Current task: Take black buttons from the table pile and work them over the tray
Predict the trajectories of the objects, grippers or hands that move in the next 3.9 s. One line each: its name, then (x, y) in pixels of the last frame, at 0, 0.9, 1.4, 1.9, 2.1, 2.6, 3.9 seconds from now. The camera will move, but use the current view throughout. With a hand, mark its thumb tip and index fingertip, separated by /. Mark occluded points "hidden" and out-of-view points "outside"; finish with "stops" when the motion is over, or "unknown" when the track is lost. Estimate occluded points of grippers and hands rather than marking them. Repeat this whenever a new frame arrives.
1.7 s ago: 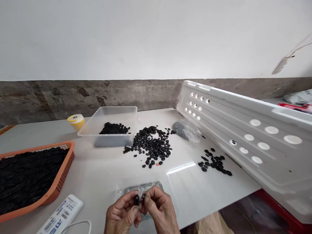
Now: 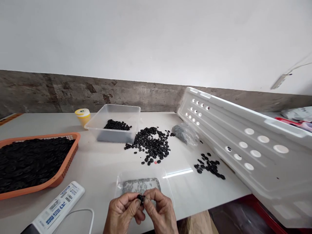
black button: (140, 198) (143, 198) (142, 202) (142, 205) (142, 207) (143, 207) (138, 195)
left hand: (142, 197)/(145, 199) (142, 195)/(144, 197) (141, 197)/(145, 199) (143, 202)/(146, 211) (144, 204)/(147, 215) (145, 203)/(149, 217) (140, 191)/(144, 196)
right hand: (145, 197)/(145, 208) (151, 192)/(144, 192) (149, 198)/(138, 191) (148, 200)/(139, 194) (148, 203)/(141, 197) (148, 204)/(142, 198) (148, 189)/(139, 187)

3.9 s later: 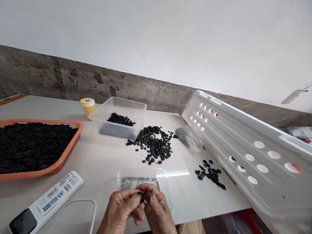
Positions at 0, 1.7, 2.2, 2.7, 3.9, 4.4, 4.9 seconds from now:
small black button piece: hidden hidden hidden hidden (154, 188) (148, 190) (142, 191)
right hand: (152, 192)/(141, 187) (73, 130)/(71, 130) (142, 147)/(143, 147) (134, 150)/(135, 148) (158, 191)/(153, 188) (151, 192)/(147, 187) (144, 190)/(142, 191)

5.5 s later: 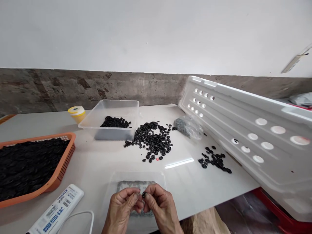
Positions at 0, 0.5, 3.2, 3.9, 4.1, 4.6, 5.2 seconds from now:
small black button piece: (144, 194) (141, 197) (163, 196) (133, 206) (131, 209) (141, 202) (139, 206)
black button: hidden hidden (145, 187) (127, 209) (129, 210) (132, 202) (130, 208)
left hand: (140, 192)/(141, 193) (138, 193)/(140, 206) (148, 191)/(146, 178) (129, 211)/(129, 199) (132, 210)/(128, 200) (132, 203)/(131, 193) (130, 211)/(130, 199)
right hand: (145, 192)/(145, 200) (143, 193)/(142, 203) (164, 192)/(158, 198) (136, 201)/(134, 207) (134, 203)/(132, 208) (143, 198)/(139, 204) (141, 200)/(143, 212)

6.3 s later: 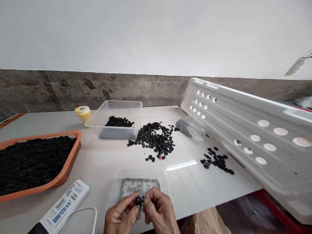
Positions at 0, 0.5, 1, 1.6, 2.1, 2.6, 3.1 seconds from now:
small black button piece: (142, 201) (143, 201) (145, 202) (142, 203) (142, 203) (147, 215) (149, 217)
black button: (138, 201) (141, 202) (143, 202) (141, 204) (142, 203) (147, 215) (149, 217)
right hand: (143, 193)/(147, 208) (144, 195)/(149, 210) (147, 197)/(151, 211) (143, 201)/(149, 216) (147, 200)/(145, 209) (153, 215)/(142, 202) (154, 221)/(145, 205)

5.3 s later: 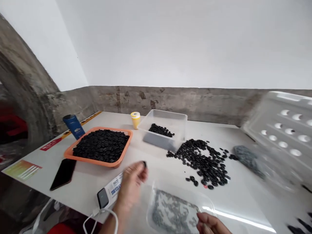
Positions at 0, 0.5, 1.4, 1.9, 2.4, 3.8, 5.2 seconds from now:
black button: hidden hidden (187, 180) (186, 174) (194, 221) outside (188, 229)
left hand: (143, 161)/(144, 164) (156, 176)/(156, 171) (173, 213)/(181, 207) (175, 217)/(180, 215) (178, 218)/(186, 229) (187, 233)/(192, 214) (186, 219)/outside

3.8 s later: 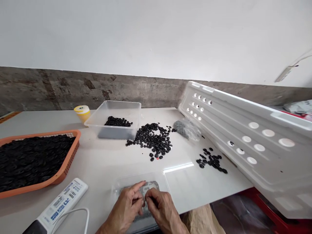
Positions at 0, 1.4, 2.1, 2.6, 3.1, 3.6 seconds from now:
left hand: (142, 199)/(147, 182) (140, 190)/(140, 207) (142, 198)/(146, 203) (139, 193)/(140, 203) (140, 196)/(143, 203) (142, 200)/(145, 206)
right hand: (147, 197)/(146, 204) (144, 195)/(140, 204) (147, 199)/(145, 207) (147, 197)/(145, 201) (142, 202)/(139, 204) (152, 195)/(148, 196)

